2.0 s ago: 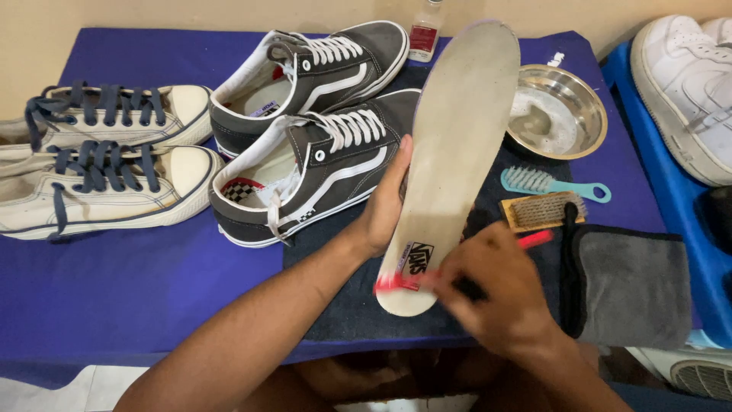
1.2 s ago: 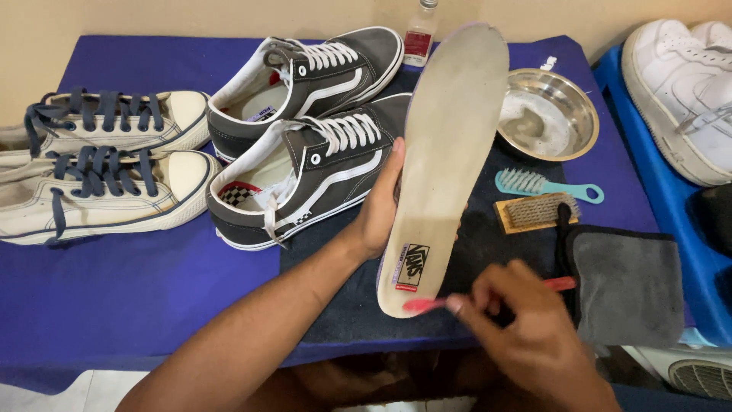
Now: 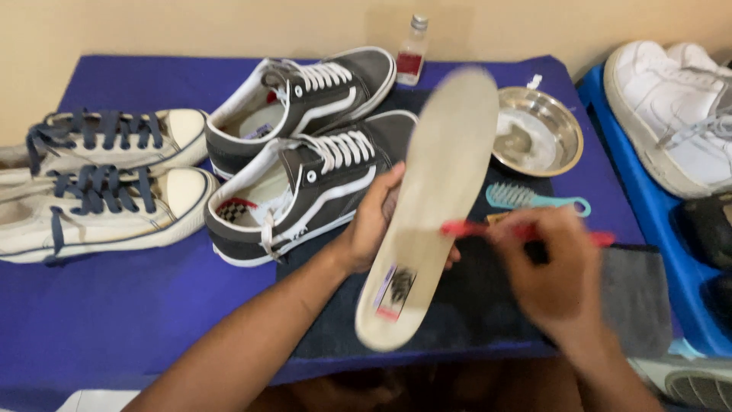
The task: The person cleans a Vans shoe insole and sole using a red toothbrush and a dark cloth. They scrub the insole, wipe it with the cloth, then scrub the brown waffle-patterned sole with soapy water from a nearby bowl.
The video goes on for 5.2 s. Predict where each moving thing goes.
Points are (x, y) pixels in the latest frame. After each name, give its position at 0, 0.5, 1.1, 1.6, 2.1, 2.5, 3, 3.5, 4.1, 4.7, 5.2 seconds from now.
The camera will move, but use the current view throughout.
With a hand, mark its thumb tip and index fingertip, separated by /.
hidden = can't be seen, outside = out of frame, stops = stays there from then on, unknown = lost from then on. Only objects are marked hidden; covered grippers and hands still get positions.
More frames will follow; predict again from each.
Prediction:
beige Vans insole: (431, 209) (427, 221) (421, 219) (425, 225) (422, 241) (422, 247) (418, 253) (412, 273) (401, 281) stops
red toothbrush: (526, 233) (599, 171) (579, 194) (578, 180) (542, 218) (511, 241) (496, 261) (524, 237) (523, 220) (522, 210) (485, 223)
left hand: (402, 167)/(463, 208) (400, 160)/(470, 195) (396, 158)/(465, 189) (404, 160)/(471, 198) (409, 166)/(476, 227) (416, 174)/(468, 234) (416, 172)/(470, 224) (417, 191)/(464, 224) (425, 182)/(477, 244) (433, 176)/(485, 240) (428, 176)/(480, 241)
right hand: (495, 231)/(505, 227) (589, 172)/(580, 147) (573, 194)/(558, 167) (589, 181)/(584, 168) (512, 206)/(527, 210) (474, 255)/(501, 245) (459, 279)/(495, 270) (488, 246)/(523, 242) (476, 241)/(513, 243) (483, 207)/(507, 219) (447, 227)/(471, 235)

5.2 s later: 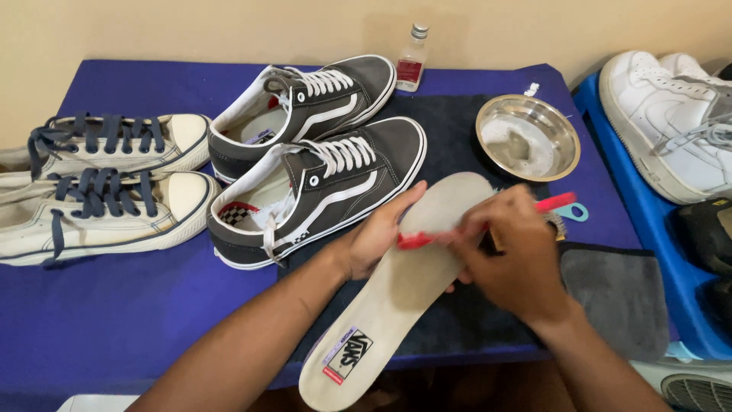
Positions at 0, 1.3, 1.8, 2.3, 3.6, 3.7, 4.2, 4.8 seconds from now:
beige Vans insole: (403, 284) (403, 280) (404, 256) (409, 269) (425, 197) (430, 201) (441, 186) (446, 190)
red toothbrush: (486, 223) (508, 249) (507, 264) (489, 269) (481, 263) (480, 259) (470, 279) (485, 251)
left hand: (429, 176)/(481, 241) (424, 182)/(474, 231) (393, 154)/(467, 188) (421, 182)/(454, 211) (390, 132)/(464, 148) (395, 146)/(461, 148) (408, 161)/(470, 171) (412, 163)/(475, 185)
right hand: (447, 227)/(471, 235) (468, 257)/(489, 255) (477, 259)/(502, 268) (464, 268)/(483, 264) (477, 264)/(471, 265) (476, 262)/(470, 259) (454, 287)/(459, 282) (459, 260)/(463, 253)

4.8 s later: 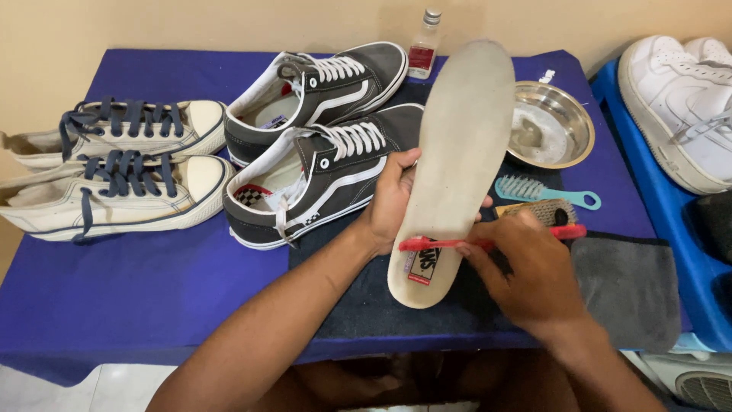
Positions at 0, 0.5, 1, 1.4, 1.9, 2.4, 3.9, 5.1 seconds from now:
beige Vans insole: (454, 177) (453, 176) (456, 172) (459, 176) (445, 161) (445, 173) (433, 179) (470, 218)
red toothbrush: (492, 238) (481, 187) (449, 225) (490, 207) (523, 250) (513, 229) (505, 262) (506, 259)
dark gray cloth: (621, 292) (621, 292) (621, 292) (621, 292) (621, 292) (621, 292) (621, 292) (687, 256)
left hand: (421, 150)/(484, 173) (423, 154)/(462, 174) (427, 154)/(472, 168) (424, 154)/(458, 172) (407, 147)/(473, 161) (409, 153)/(470, 169) (407, 134)/(467, 159) (445, 161)/(520, 198)
right hand: (466, 247)/(471, 240) (446, 222)/(452, 206) (411, 273)/(425, 254) (443, 245)/(452, 228) (482, 258)/(499, 251) (479, 242)/(499, 236) (489, 278)/(479, 261) (726, 254)/outside

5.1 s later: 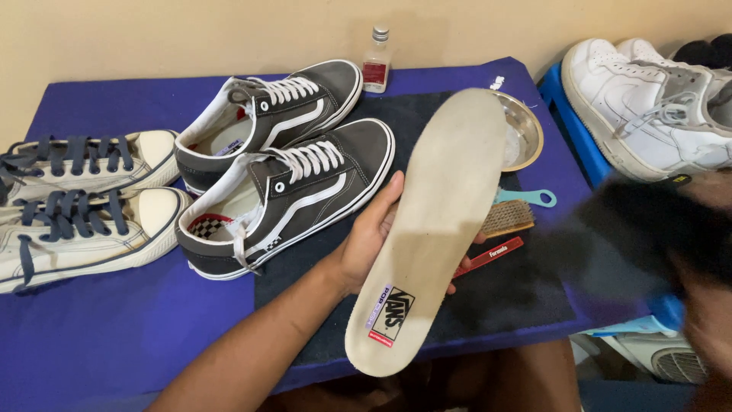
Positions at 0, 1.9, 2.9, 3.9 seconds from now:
beige Vans insole: (431, 229) (381, 275) (398, 242) (408, 159)
dark gray cloth: (635, 246) (410, 193) (419, 186) (385, 237)
left hand: (401, 175)/(476, 205) (378, 167)/(421, 183) (384, 171)/(420, 191) (366, 153)/(418, 166)
right hand: (670, 240)/(682, 200) (401, 239)/(392, 182) (401, 213)/(413, 159) (378, 259)/(368, 213)

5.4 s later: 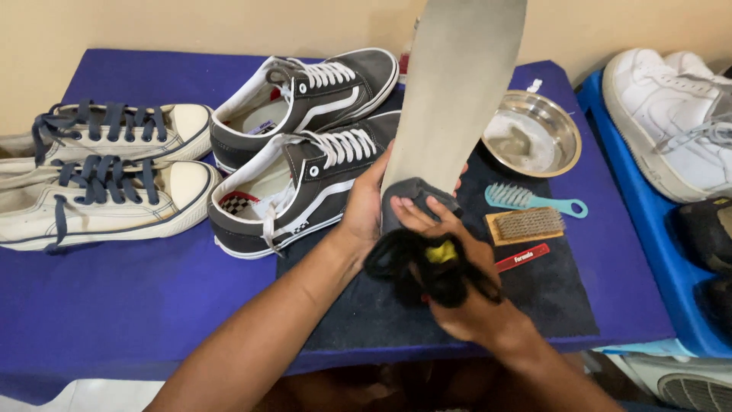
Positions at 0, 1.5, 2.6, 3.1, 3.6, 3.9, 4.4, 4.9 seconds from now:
beige Vans insole: (439, 140) (454, 210) (406, 252) (389, 250) (318, 284) (321, 277) (294, 287) (265, 305)
red toothbrush: (502, 265) (502, 265) (499, 277) (459, 272) (427, 276) (421, 275) (429, 269) (437, 271)
dark gray cloth: (423, 238) (602, 307) (618, 309) stops
left hand: (393, 142)/(454, 166) (423, 179)/(465, 205) (400, 246)/(404, 199) (394, 299)/(407, 227) (324, 328)/(330, 277) (351, 316)/(358, 276) (333, 327)/(339, 299) (277, 352)/(324, 287)
right hand: (411, 260)/(394, 215) (616, 285)/(649, 245) (496, 271)/(492, 255) (469, 261)/(468, 252) (442, 254)/(448, 244) stops

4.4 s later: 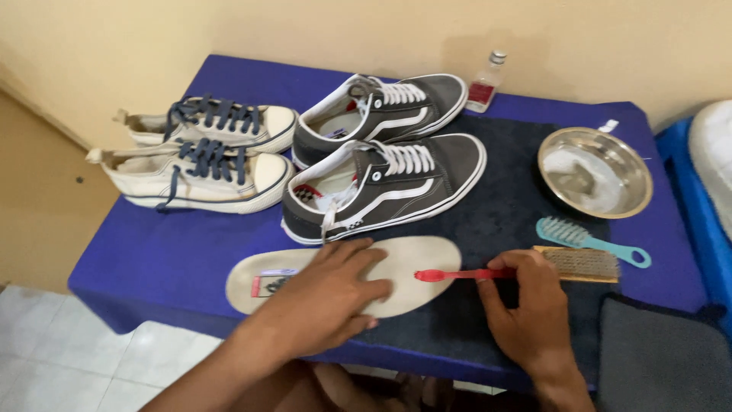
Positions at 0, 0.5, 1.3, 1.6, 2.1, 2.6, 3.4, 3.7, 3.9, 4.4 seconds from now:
beige Vans insole: (345, 277) (317, 288) (302, 285) (271, 292) (240, 280) stops
red toothbrush: (478, 275) (481, 276) (489, 274) (486, 275) (483, 272) (498, 277) (510, 283) (505, 300) (504, 304) (498, 321)
dark gray Vans sneaker: (381, 189) (381, 189) (381, 189) (381, 189) (381, 189) (381, 189) (489, 209) (488, 216) (492, 212) (434, 218)
left hand: (373, 322)/(383, 297) (319, 334)/(371, 284) (414, 317)/(422, 282) (386, 307)/(401, 278) (352, 305)/(372, 272) (385, 207)/(385, 138) (449, 202)/(468, 207) (463, 202)/(485, 209) (455, 194)/(480, 193) (411, 207)/(410, 202)
right hand: (485, 279)/(495, 267) (485, 277)/(496, 268) (489, 275)/(498, 267) (486, 277)/(496, 270) (486, 277)/(496, 269) (502, 276)/(508, 266) (494, 284)/(525, 234) (488, 289)/(519, 233) (490, 290)/(519, 238) (487, 294)/(499, 262)

